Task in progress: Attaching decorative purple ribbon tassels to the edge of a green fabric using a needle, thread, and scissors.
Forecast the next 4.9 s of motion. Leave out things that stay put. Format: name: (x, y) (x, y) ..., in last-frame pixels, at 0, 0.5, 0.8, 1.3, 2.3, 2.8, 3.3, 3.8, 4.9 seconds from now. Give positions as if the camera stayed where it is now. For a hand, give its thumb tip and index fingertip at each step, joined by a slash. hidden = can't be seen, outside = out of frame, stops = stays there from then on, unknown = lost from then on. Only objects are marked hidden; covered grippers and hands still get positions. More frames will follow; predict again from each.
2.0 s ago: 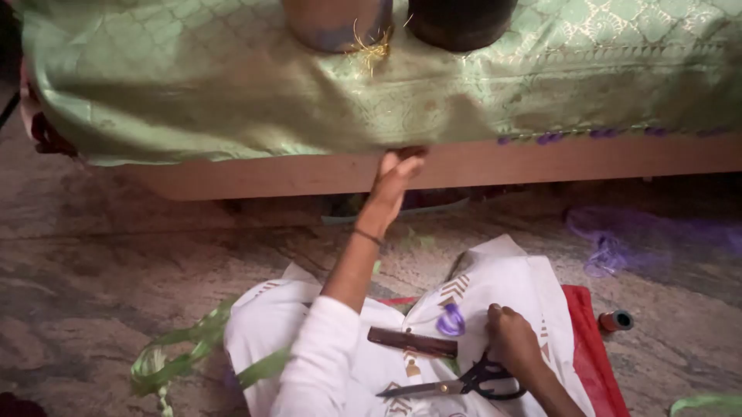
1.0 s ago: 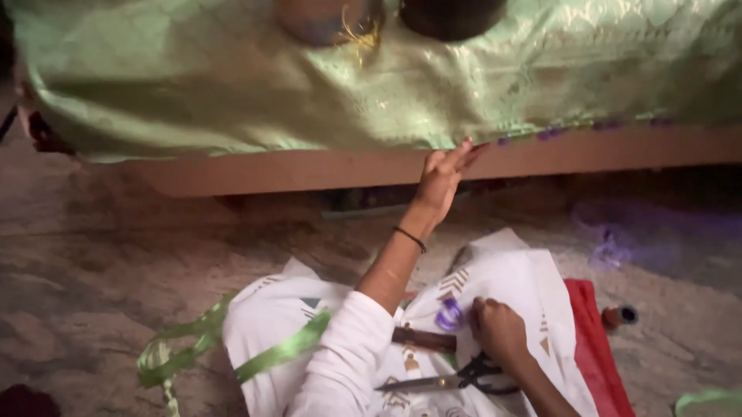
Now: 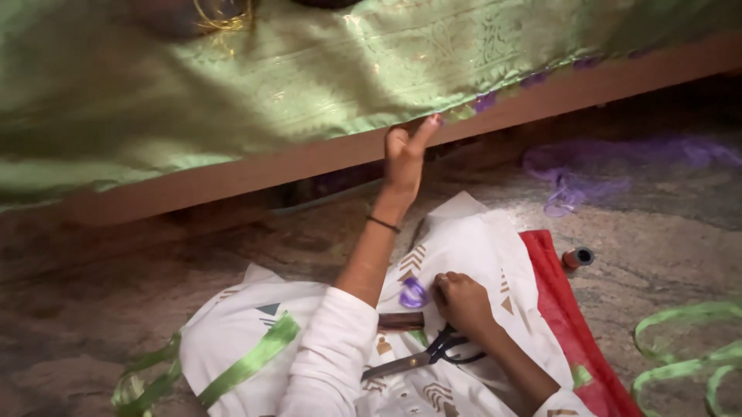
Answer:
left hand: (435, 121)/(443, 134) (406, 107)/(454, 106) (439, 116)/(446, 117) (428, 128)/(432, 126) (395, 129)/(450, 106) (403, 122)/(448, 105) (404, 155)/(440, 134) (353, 314)/(359, 299) (418, 314)/(423, 312)
right hand: (436, 291)/(441, 286) (438, 290)/(443, 286) (438, 285)/(443, 282) (452, 143)/(453, 148) (550, 83)/(533, 73) (556, 83)/(540, 75) (548, 95)/(536, 94) (449, 297)/(450, 295) (534, 282)/(534, 279)

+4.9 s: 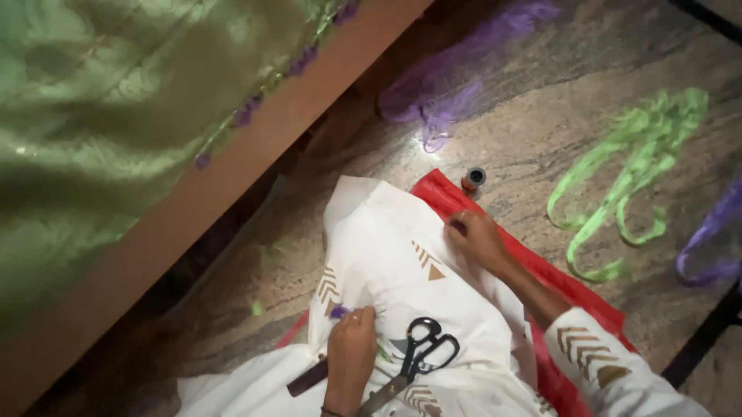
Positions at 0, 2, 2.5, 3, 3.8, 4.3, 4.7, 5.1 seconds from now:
long purple thread bundle: (435, 72) hidden hidden (416, 114) (266, 221) (244, 309) (208, 308) (227, 311)
left hand: (367, 327)/(370, 322) (371, 296)/(365, 278) (479, 222)/(430, 149) (352, 194)/(367, 206) (186, 236)/(202, 252) (201, 312)/(202, 320) (116, 336)/(118, 338) (114, 385)/(117, 381)

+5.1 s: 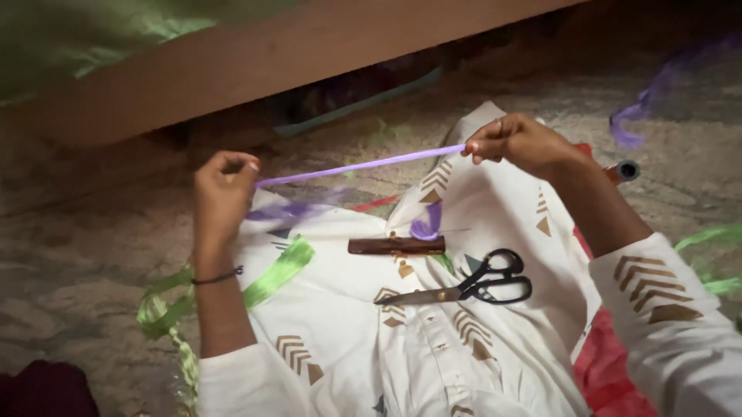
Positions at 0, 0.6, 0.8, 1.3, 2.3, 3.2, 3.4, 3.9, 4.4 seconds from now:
long purple thread bundle: (348, 169) (430, 183) (401, 201) (299, 232) (294, 243) (400, 232) (348, 246) (288, 274) (276, 282)
left hand: (253, 166)/(255, 165) (358, 183)/(357, 182) (366, 188)/(365, 185) (217, 232)/(217, 226) (199, 260)/(199, 255) (376, 221)/(377, 216) (313, 226)/(312, 218) (190, 302)/(187, 296) (375, 246)/(365, 230)
right hand: (474, 152)/(467, 153) (562, 148)/(557, 148) (479, 177)/(463, 150) (413, 206)/(406, 204) (436, 184)/(430, 183) (427, 224)/(415, 215) (390, 248)/(380, 247) (392, 223)/(389, 230) (384, 238)/(379, 238)

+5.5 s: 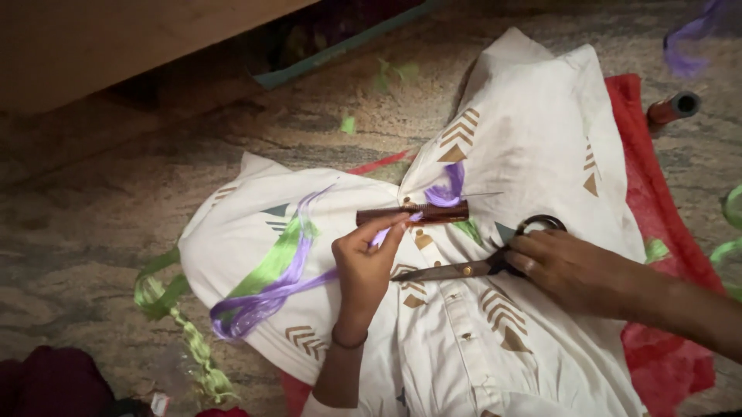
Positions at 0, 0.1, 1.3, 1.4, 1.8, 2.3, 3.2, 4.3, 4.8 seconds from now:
long purple thread bundle: (278, 292) (279, 296) (281, 307) (277, 302) (274, 304) (280, 322) (286, 311) (289, 275) (359, 258)
black-handled scissors: (487, 266) (491, 272) (443, 236) (436, 230) (425, 221) (435, 208) (559, 197) (537, 208) (537, 208)
left hand: (401, 224)/(401, 214) (392, 216)/(394, 211) (333, 176)/(335, 180) (327, 172)/(329, 176) (332, 176)/(335, 177) (334, 169)/(338, 169) (378, 180)/(376, 177) (273, 231)/(271, 226) (375, 244)/(371, 240)
right hand: (529, 275)/(509, 257) (542, 281)/(519, 262) (457, 294)/(478, 274) (449, 286)/(472, 268) (436, 267)/(453, 247) (453, 235)/(460, 245) (554, 258)/(585, 247) (455, 242)/(458, 236) (522, 16)/(520, 11)

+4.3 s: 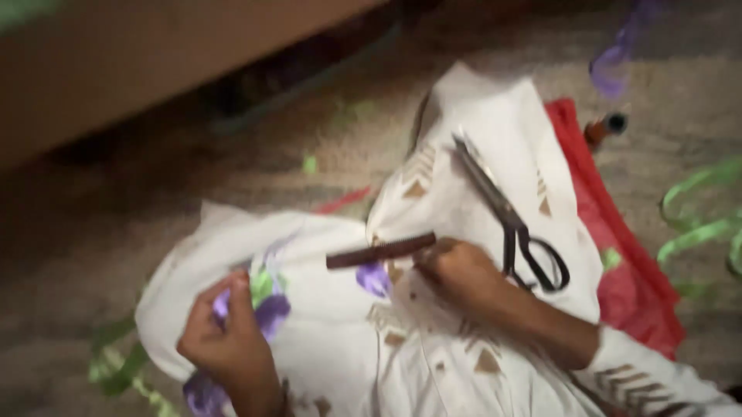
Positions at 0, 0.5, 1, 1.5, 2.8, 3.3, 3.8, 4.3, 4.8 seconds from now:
long purple thread bundle: (261, 319) (334, 290) (309, 288) (280, 285) (225, 366) (219, 363) (218, 361) (228, 359) (238, 351)
sewing needle: hidden hidden hidden (478, 42) (358, 223) (389, 231) (387, 229) (360, 225) (344, 239)
left hand: (240, 274)/(238, 269) (348, 274)/(344, 271) unknown
right hand: (427, 266)/(429, 260) (467, 52)/(465, 47) (467, 57)/(467, 54) (484, 60)/(484, 58) (376, 225)/(368, 215) (377, 235)/(384, 235) (378, 228)/(389, 231) (356, 225)/(360, 228) (352, 235)/(350, 233)

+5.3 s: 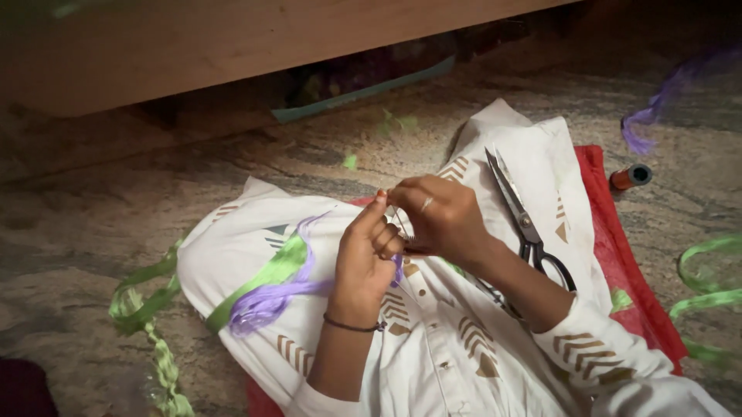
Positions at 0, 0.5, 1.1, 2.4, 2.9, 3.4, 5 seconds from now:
long purple thread bundle: (278, 299) (281, 299) (281, 303) (286, 303) (288, 283) (288, 282) (449, 64)
sewing needle: (398, 220) (414, 221) (412, 227) (431, 207) (423, 191) (405, 203) hidden
left hand: (379, 199)/(386, 201) (405, 210)/(398, 187) (402, 204)/(403, 197) (427, 208)/(411, 193) (395, 197)/(386, 187) (388, 198)/(395, 201) (416, 146)/(421, 142)
right hand: (392, 209)/(393, 193) (409, 189)/(405, 198) (417, 192)/(412, 196) (434, 188)/(425, 189) (434, 201)/(425, 198) (415, 220)/(417, 208) unknown

